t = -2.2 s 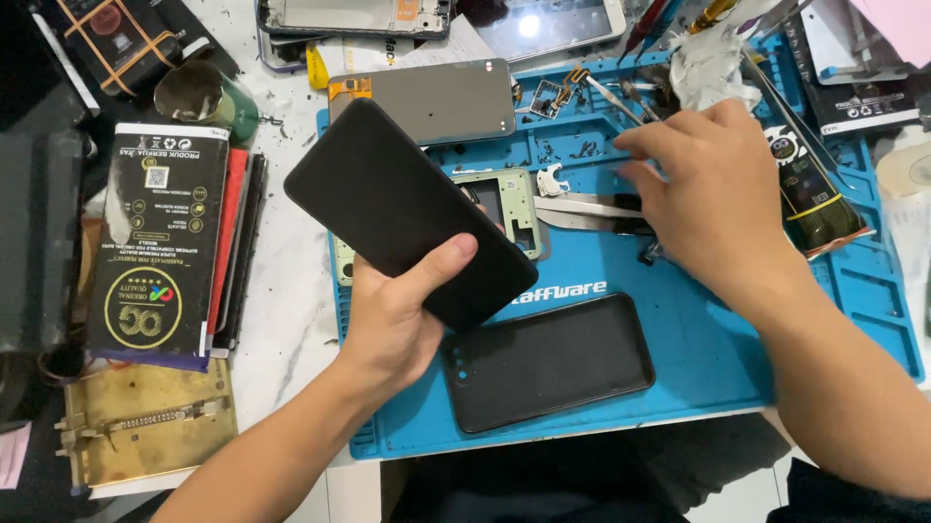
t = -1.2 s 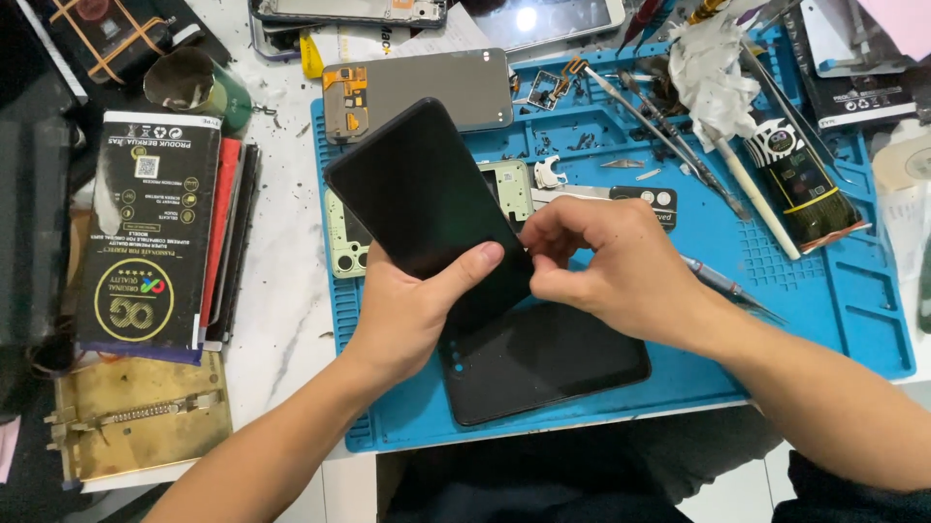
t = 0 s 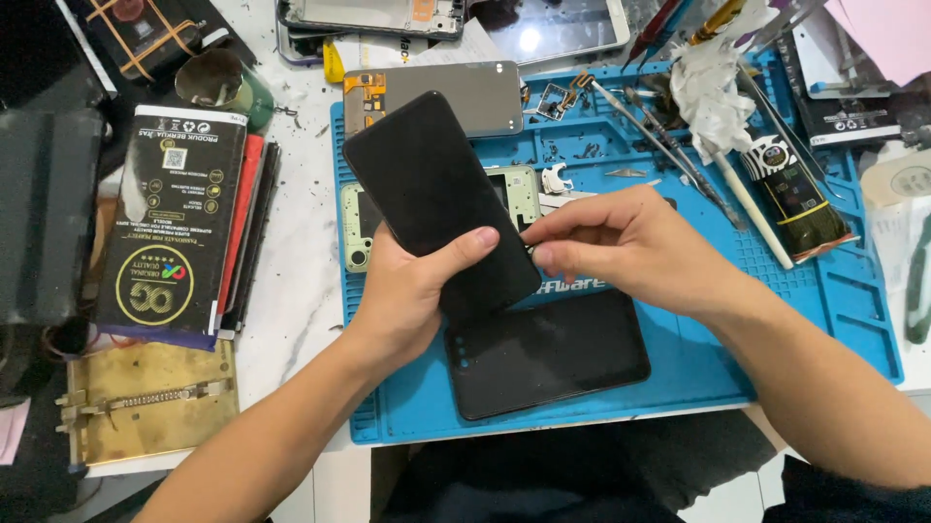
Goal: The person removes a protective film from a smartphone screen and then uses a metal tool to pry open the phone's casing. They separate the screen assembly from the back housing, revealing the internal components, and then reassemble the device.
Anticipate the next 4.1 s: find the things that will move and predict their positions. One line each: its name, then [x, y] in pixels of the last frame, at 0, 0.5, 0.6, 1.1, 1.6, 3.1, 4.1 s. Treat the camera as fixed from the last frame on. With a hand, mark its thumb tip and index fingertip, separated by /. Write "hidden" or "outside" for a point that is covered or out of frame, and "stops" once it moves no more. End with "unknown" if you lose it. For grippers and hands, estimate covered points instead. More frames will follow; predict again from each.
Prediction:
left hand: [492, 233]/[479, 200] [488, 226]/[474, 192] [486, 225]/[465, 187] [482, 223]/[453, 182] [479, 228]/[454, 186] [487, 243]/[468, 209] [482, 243]/[446, 191]
right hand: [544, 251]/[520, 241] [548, 238]/[515, 237] [553, 236]/[516, 238] [543, 247]/[516, 238] [569, 314]/[560, 315] [535, 307]/[526, 299] [661, 203]/[661, 193]

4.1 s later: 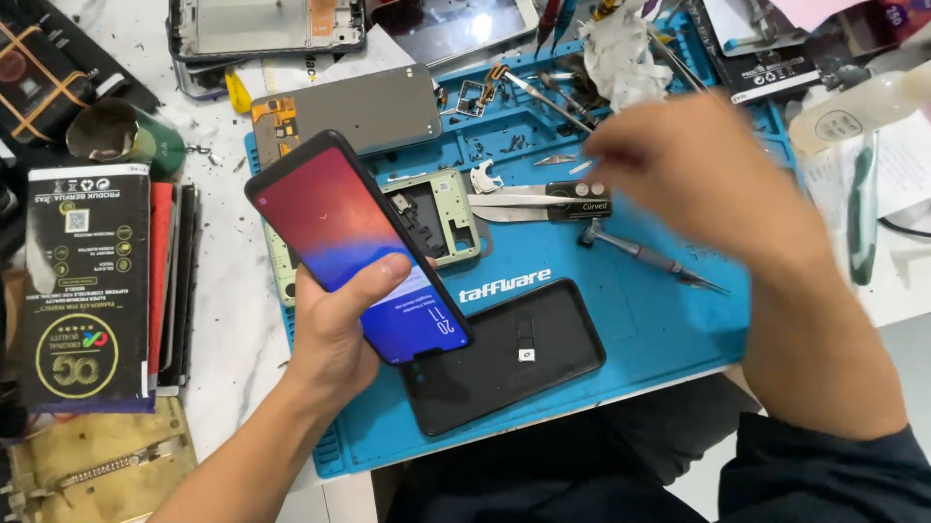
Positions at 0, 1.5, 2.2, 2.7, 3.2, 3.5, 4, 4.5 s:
black smartphone with notched screen: [359, 247] [358, 251] [345, 240] [344, 241] [338, 244] [339, 243] [357, 253] [354, 253]
long metal pry tool: [585, 113] [625, 152] [620, 187] [621, 266] [600, 288] [589, 318] [611, 219] [609, 212]
left hand: [401, 263]/[367, 212] [423, 293]/[426, 252] [412, 277]/[399, 226] [413, 264]/[379, 221] [409, 265]/[376, 218] [423, 273]/[388, 215] [413, 299]/[413, 243] [413, 295]/[410, 240]
right hand: [583, 190]/[583, 180] [495, 274]/[495, 262] [489, 270]/[498, 255] [463, 277]/[477, 276] [461, 279]/[480, 277] [463, 273]/[471, 280] [493, 297]/[513, 279] [492, 295]/[512, 280]

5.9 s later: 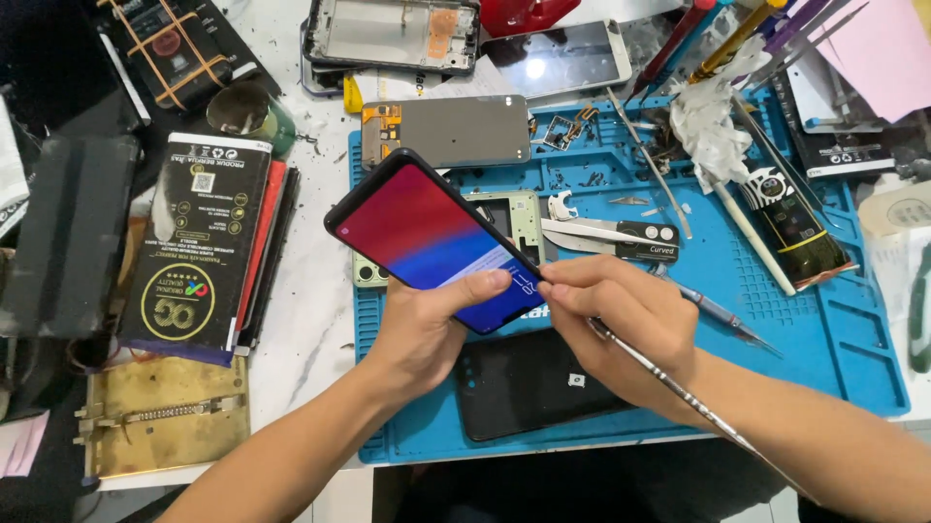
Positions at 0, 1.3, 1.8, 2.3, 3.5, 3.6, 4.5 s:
black smartphone with notched screen: [436, 241] [448, 247] [451, 250] [466, 265] [506, 320] [505, 325] [522, 354]
long metal pry tool: [687, 397] [716, 255] [721, 302] [712, 359] [712, 383] [711, 410] [732, 428]
left hand: [501, 275]/[467, 225] [506, 275]/[475, 231] [508, 275]/[478, 237] [526, 294]/[498, 250] [528, 304]/[538, 271] [533, 316]/[529, 271] [549, 339]/[542, 328]
right hand: [540, 298]/[558, 301] [558, 284]/[586, 279] [548, 288]/[561, 277] [537, 299]/[546, 295] [576, 302]/[595, 300] [571, 319]/[592, 320] [572, 324]/[586, 329]

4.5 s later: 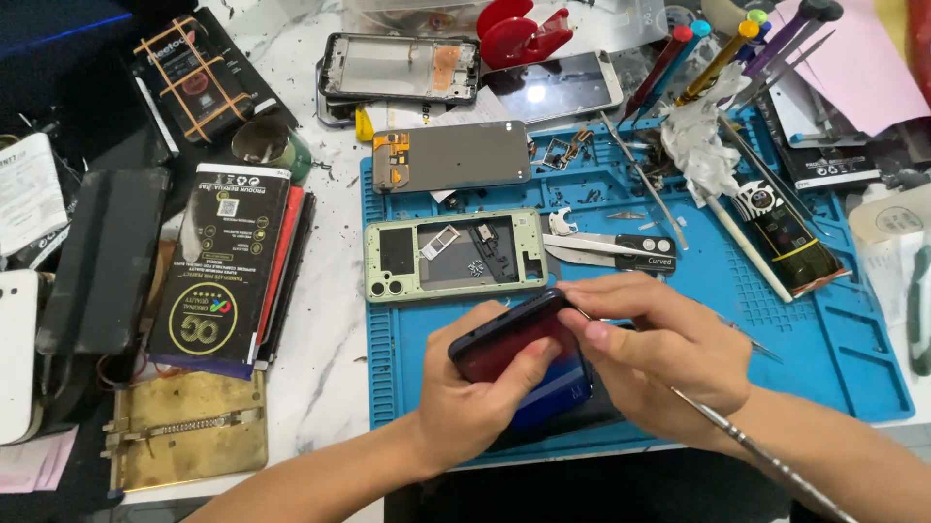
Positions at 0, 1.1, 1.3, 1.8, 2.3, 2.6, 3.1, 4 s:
black smartphone with notched screen: [524, 362] [514, 363] [520, 370] [526, 377] [527, 378] [527, 378] [526, 376] [550, 385]
long metal pry tool: [720, 423] [739, 399] [751, 274] [764, 290] [748, 274] [749, 273] [765, 345] [787, 239]
left hand: [548, 347]/[542, 337] [545, 337]/[545, 300] [550, 351]/[552, 311] [556, 364]/[558, 322] [557, 367]/[560, 328] [559, 369]/[559, 330] [565, 367]/[556, 344] [586, 403]/[582, 356]
right hand: [569, 331]/[582, 335] [586, 327]/[611, 334] [619, 298]/[646, 288] [617, 331]/[646, 318] [617, 332]/[649, 315] [618, 332]/[648, 315] [604, 346]/[619, 335] [628, 368]/[645, 352]

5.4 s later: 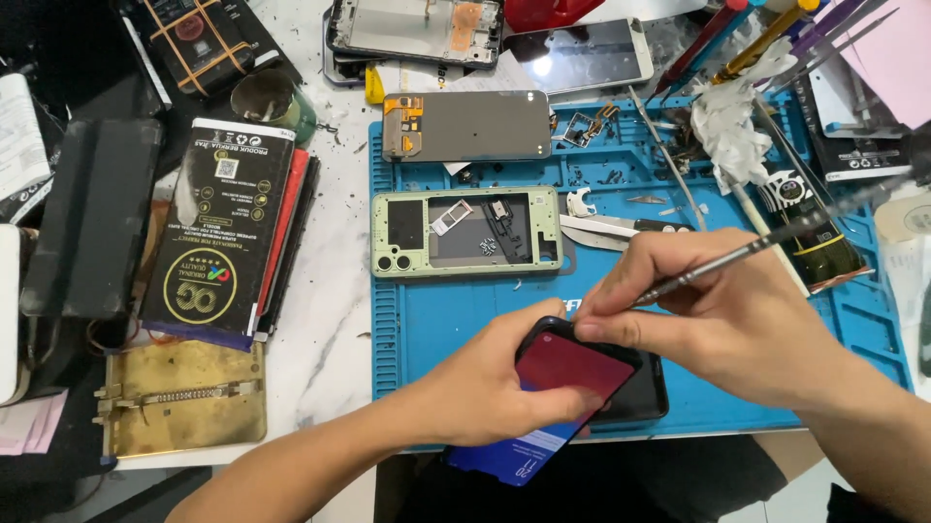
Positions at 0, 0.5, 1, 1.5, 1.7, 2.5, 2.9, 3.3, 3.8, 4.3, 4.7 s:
black smartphone with notched screen: [543, 402] [532, 393] [554, 405] [626, 395] [637, 390] [617, 373] [616, 350] [602, 364] [590, 352] stops
long metal pry tool: [749, 250] [725, 325] [799, 415] outside outside outside outside [907, 395] [857, 399] [810, 467] [746, 500]
left hand: [595, 398]/[590, 359] [589, 372]/[582, 342] [609, 398]/[601, 350] [603, 436]/[644, 349] [604, 434]/[651, 343] [597, 381]/[582, 360] [605, 364]/[568, 332] [589, 375]/[554, 343] [581, 365]/[545, 334] [602, 373]/[535, 340] [602, 369]/[569, 317]
right hand: [586, 332]/[598, 321] [557, 320]/[566, 323] [609, 336]/[630, 336] [698, 380]/[727, 370] [712, 373]/[737, 360] [751, 411]/[770, 401] [729, 385]/[765, 371] [745, 385]/[770, 377] [680, 375]/[702, 369] [654, 371]/[670, 370] [604, 370]/[624, 372]

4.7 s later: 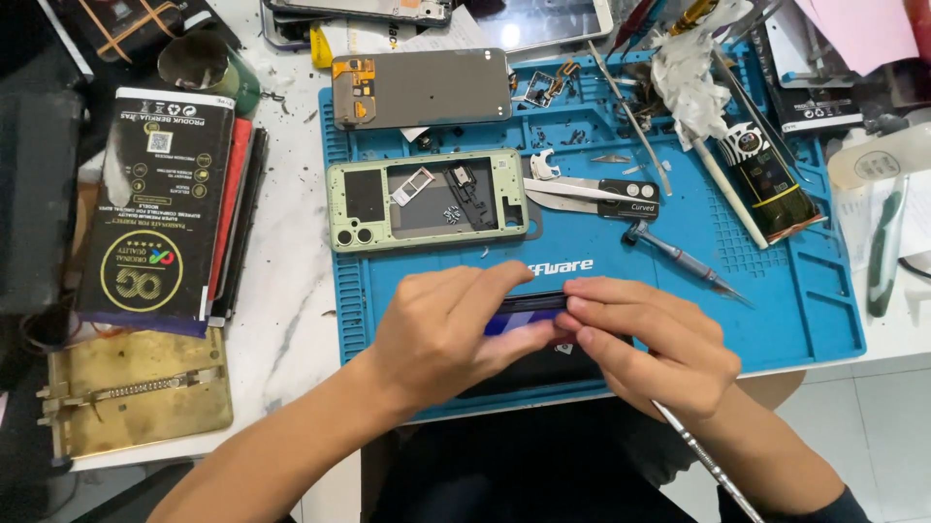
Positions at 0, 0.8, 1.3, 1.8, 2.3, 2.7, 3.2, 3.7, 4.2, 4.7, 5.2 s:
black smartphone with notched screen: [550, 312] [518, 325] [524, 324] [546, 333] [542, 326] [528, 347] [554, 356] [555, 284] [545, 302] [554, 299] [580, 290]
long metal pry tool: [687, 439] [656, 446] [673, 444] [814, 281] [714, 180] [696, 175] stops
left hand: [558, 328]/[523, 278] [556, 330]/[521, 279] [562, 344]/[521, 285] [566, 348]/[507, 283] [546, 324]/[475, 242] [541, 316]/[486, 252] [573, 331]/[515, 228] [605, 396]/[628, 281] [589, 409]/[612, 320] [594, 414]/[623, 313] [605, 413]/[519, 283]
right hand: [559, 328]/[577, 328] [525, 353]/[538, 348] [548, 359]/[558, 359] [718, 288]/[746, 294] [716, 223]/[733, 200] [647, 333]/[590, 303] [656, 360]/[589, 316] [624, 374]/[600, 296] [600, 398]/[597, 302] [592, 395]/[594, 309] [587, 410]/[608, 323]

